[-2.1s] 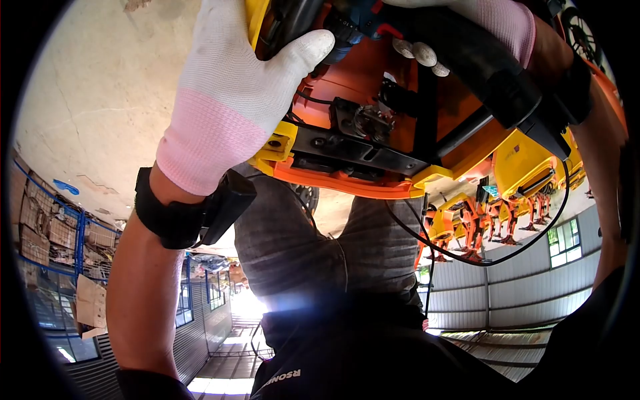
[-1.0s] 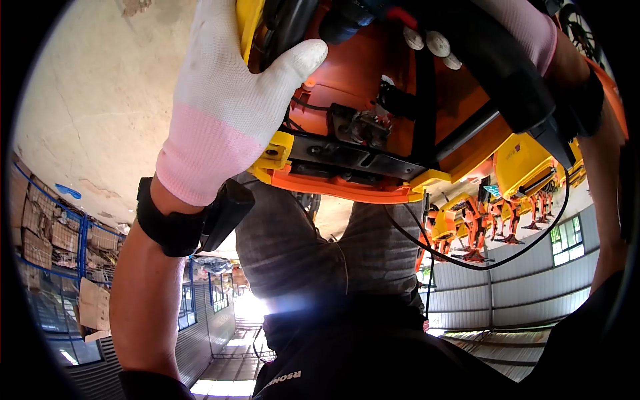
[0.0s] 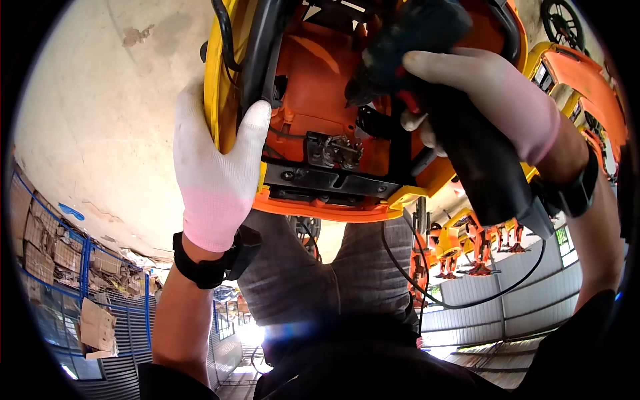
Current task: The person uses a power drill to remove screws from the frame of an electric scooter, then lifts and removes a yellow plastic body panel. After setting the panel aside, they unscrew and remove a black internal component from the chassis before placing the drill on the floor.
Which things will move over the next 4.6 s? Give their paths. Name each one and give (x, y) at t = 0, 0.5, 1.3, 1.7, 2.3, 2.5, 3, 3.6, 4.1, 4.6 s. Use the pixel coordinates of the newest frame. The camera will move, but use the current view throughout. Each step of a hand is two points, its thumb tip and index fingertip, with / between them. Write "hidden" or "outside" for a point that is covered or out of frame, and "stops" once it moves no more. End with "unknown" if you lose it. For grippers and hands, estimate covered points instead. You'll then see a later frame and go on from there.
blue and black cordless drill: (425, 60) (408, 61) (399, 62) (405, 63) (442, 94) (440, 90) (477, 114) (483, 114) (488, 114) (487, 127)
left hand: (263, 102)/(223, 68) (264, 105)/(223, 71) (270, 108)/(220, 66) (272, 105)/(220, 63) (287, 126)/(219, 67) (283, 124)/(218, 68) (281, 148)/(216, 86) (270, 147)/(214, 89) (277, 149)/(216, 92) (281, 135)/(215, 77)
right hand: (406, 52)/(405, 93) (381, 67)/(391, 101) (385, 69)/(389, 102) (389, 67)/(398, 101) (392, 61)/(402, 94) (389, 52)/(400, 84) (389, 42)/(402, 81) unknown

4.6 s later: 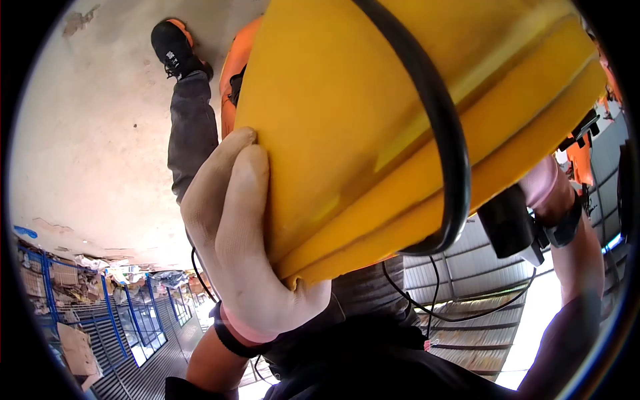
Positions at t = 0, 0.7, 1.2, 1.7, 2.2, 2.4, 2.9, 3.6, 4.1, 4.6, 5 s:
blue and black cordless drill: (502, 215) (487, 256) (393, 332) (370, 337) (282, 289) (259, 270) (165, 260) (117, 246) (93, 226) (83, 190) (85, 100)
left hand: (336, 222)/(239, 142) (367, 300)/(229, 227) (281, 353)/(291, 333) (106, 262)/(104, 246) (80, 245)/(75, 238) (43, 238)/(42, 228) unknown
right hand: (440, 104)/(432, 143) (475, 309)/(455, 250) (372, 372)/(354, 327) (357, 370)/(344, 333) (273, 299)/(272, 283) (247, 270)/(247, 262) (157, 260)/(159, 254) (104, 247)/(107, 240) (82, 227)/(84, 219) (74, 195)/(81, 189) (69, 114)/(70, 115)

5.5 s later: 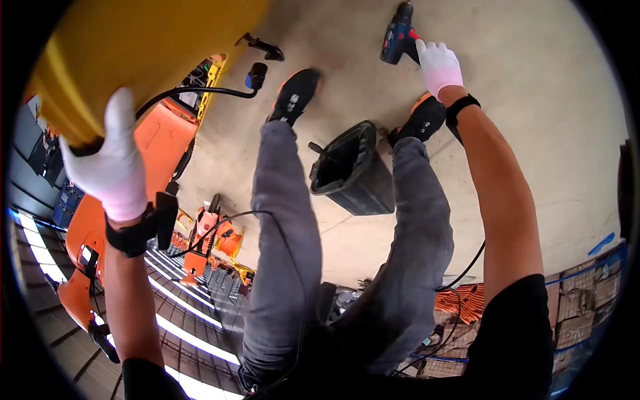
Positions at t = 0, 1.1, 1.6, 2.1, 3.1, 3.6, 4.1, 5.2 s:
blue and black cordless drill: (400, 40) (415, 49) stops
left hand: (116, 87)/(88, 85) (128, 123)/(76, 75) (108, 127)/(64, 89) (128, 49)/(113, 30) (113, 59)/(98, 38) unknown
right hand: (429, 60)/(424, 44) (467, 131)/(480, 136) (494, 120)/(499, 123) (335, 56)/(332, 52) (312, 111)/(315, 104) unknown

